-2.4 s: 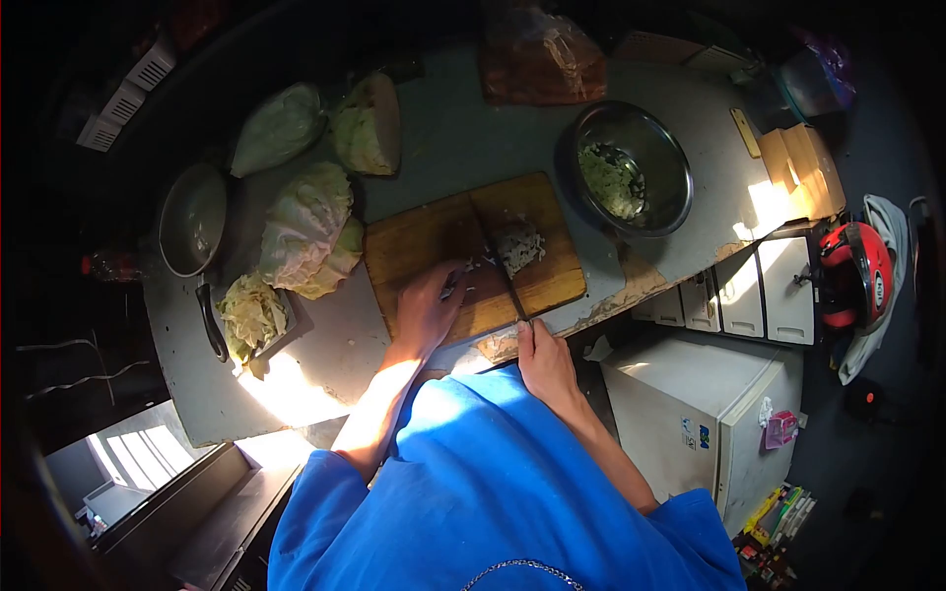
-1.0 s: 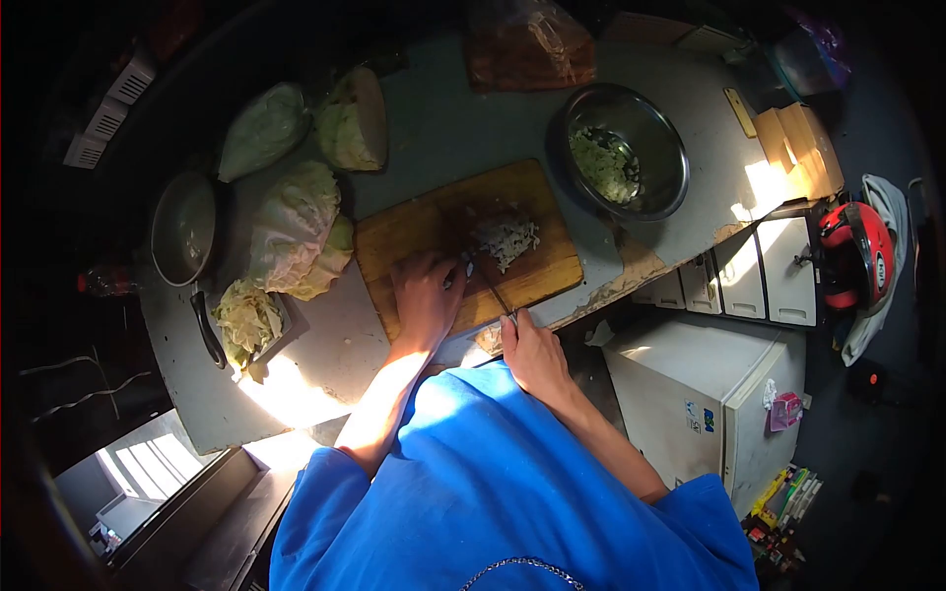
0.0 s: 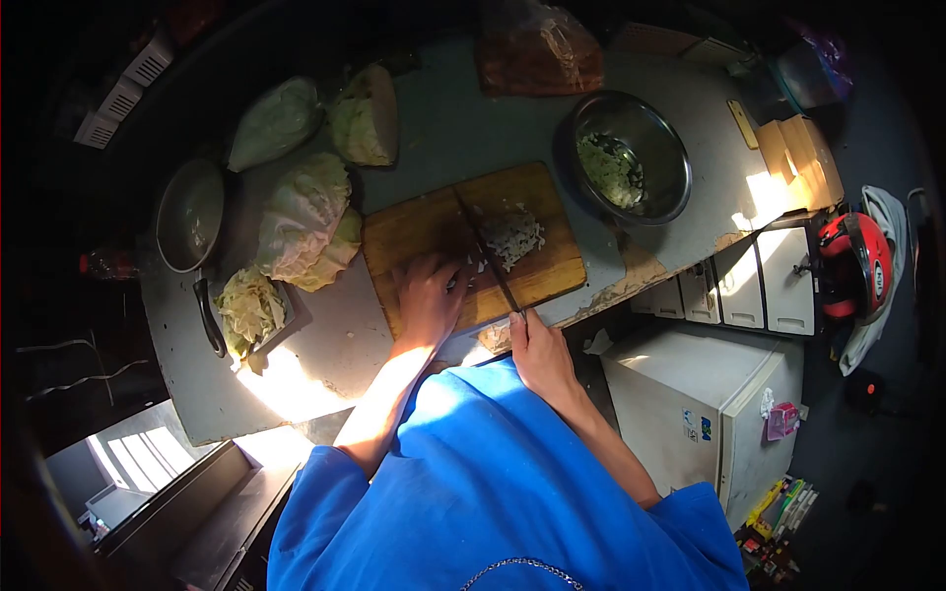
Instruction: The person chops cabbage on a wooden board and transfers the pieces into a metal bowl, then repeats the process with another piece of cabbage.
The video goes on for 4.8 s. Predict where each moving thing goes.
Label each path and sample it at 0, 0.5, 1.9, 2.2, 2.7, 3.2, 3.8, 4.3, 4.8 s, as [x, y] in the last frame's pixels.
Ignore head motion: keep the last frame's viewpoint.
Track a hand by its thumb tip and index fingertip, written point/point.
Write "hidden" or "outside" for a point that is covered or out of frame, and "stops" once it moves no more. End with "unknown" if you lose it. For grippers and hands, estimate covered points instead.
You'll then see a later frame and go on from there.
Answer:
left hand: [464, 274]/[461, 266] [463, 272]/[461, 264] [473, 260]/[472, 250] [441, 282]/[434, 268] [460, 274]/[451, 260] [468, 274]/[465, 263] [466, 276]/[465, 265] [465, 278]/[437, 239] [461, 280]/[444, 241]

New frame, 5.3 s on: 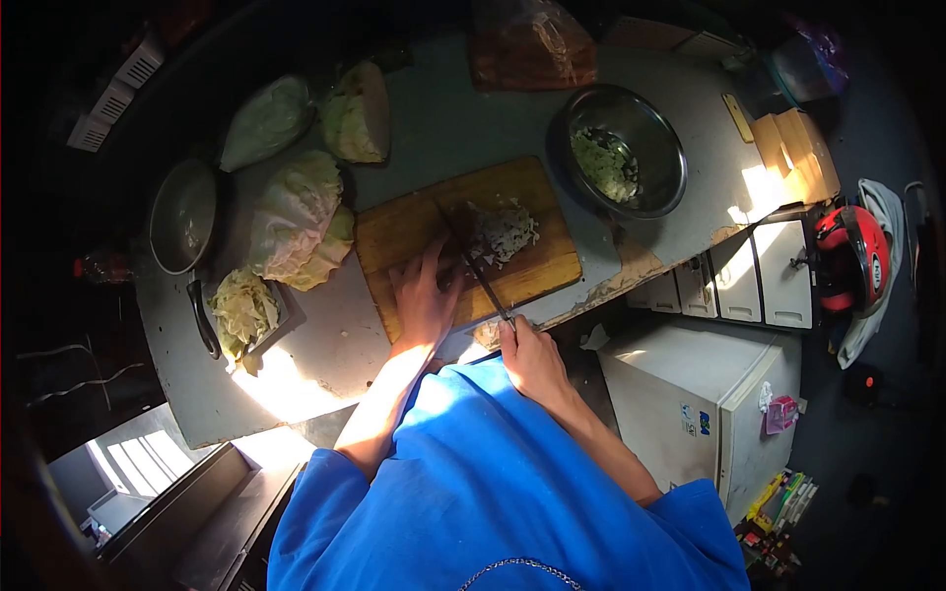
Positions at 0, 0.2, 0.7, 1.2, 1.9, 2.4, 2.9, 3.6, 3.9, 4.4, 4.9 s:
left hand: [458, 272]/[446, 234] [458, 272]/[445, 233] [457, 272]/[443, 234] [457, 269]/[441, 232] [448, 274]/[428, 243] [455, 261]/[443, 232] [452, 267]/[437, 239] stops

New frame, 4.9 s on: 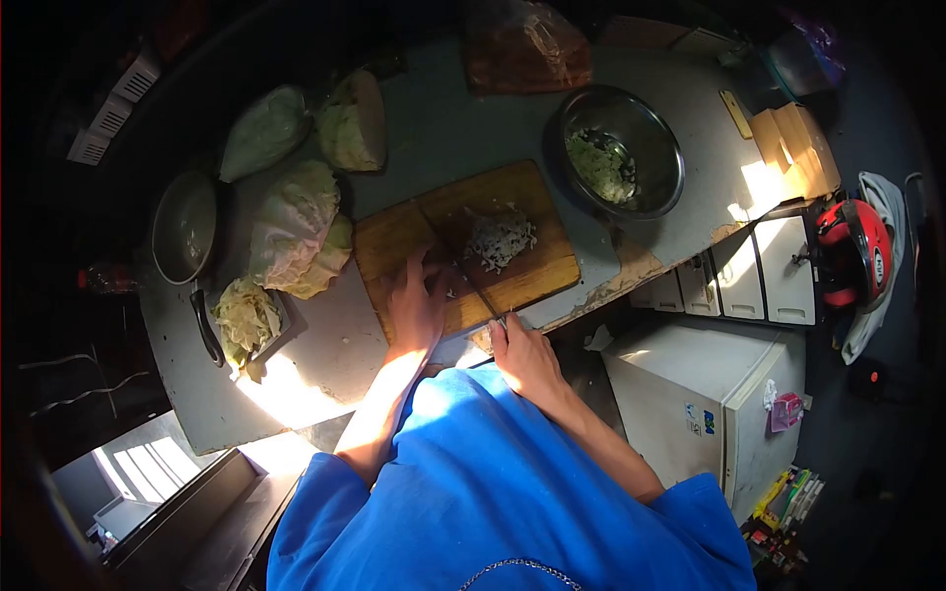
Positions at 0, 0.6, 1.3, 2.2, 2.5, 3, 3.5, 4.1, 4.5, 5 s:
kitchen knife: [461, 269] [463, 271] [487, 260] [541, 254] [545, 248] [543, 247] [539, 246] [543, 242] [550, 253] [522, 250]
small pile of chopped cabbage: [503, 238] [503, 238] [508, 237] [505, 243] [497, 246] [501, 253] [515, 246] [496, 247] [495, 254] [494, 264]
left hand: [446, 274]/[428, 245] [439, 280]/[422, 251] [484, 292]/[438, 251] [486, 263]/[474, 236] [495, 242]/[455, 193] [525, 275]/[498, 205] [524, 256]/[520, 228] [518, 247]/[492, 202] [519, 281]/[511, 237] [496, 279]/[498, 262]
right hand: [493, 325]/[506, 333] [499, 327]/[511, 335] [510, 315]/[517, 328] [559, 309]/[561, 326] [564, 303]/[569, 317] [559, 302]/[561, 320] [557, 300]/[554, 317] [561, 301]/[555, 323] [566, 305]/[565, 338] [546, 311]/[545, 324]

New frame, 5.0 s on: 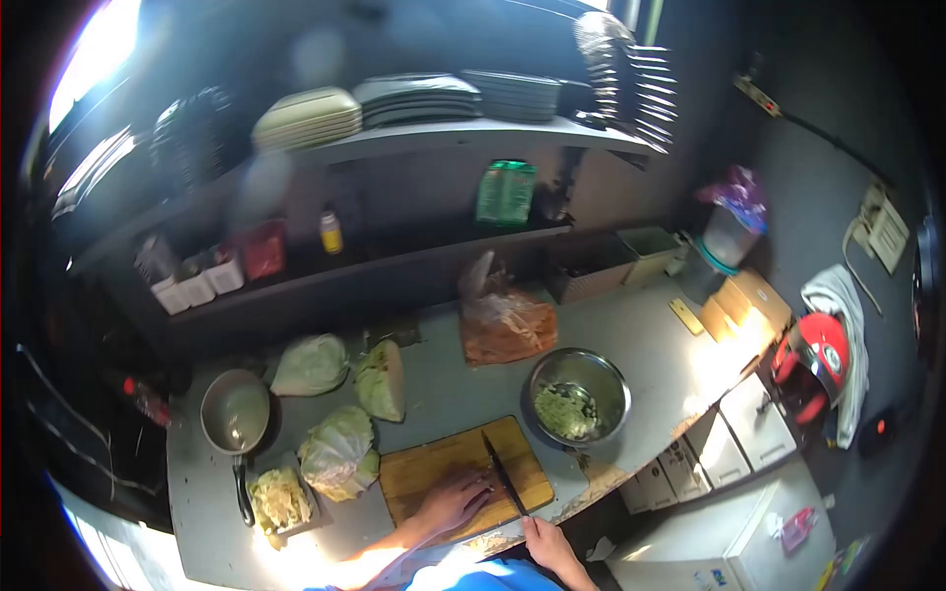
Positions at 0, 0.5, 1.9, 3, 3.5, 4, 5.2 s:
kitchen knife: [506, 479] [508, 481] [488, 491] [479, 494] [478, 494] [475, 495] [468, 491]
left hand: [486, 499]/[488, 487] [485, 492]/[491, 478] [472, 498]/[465, 481] [458, 497]/[455, 483] stops
right hand: [526, 519]/[527, 530] [528, 519]/[533, 532] [505, 527]/[513, 535] [499, 530]/[510, 538] stops

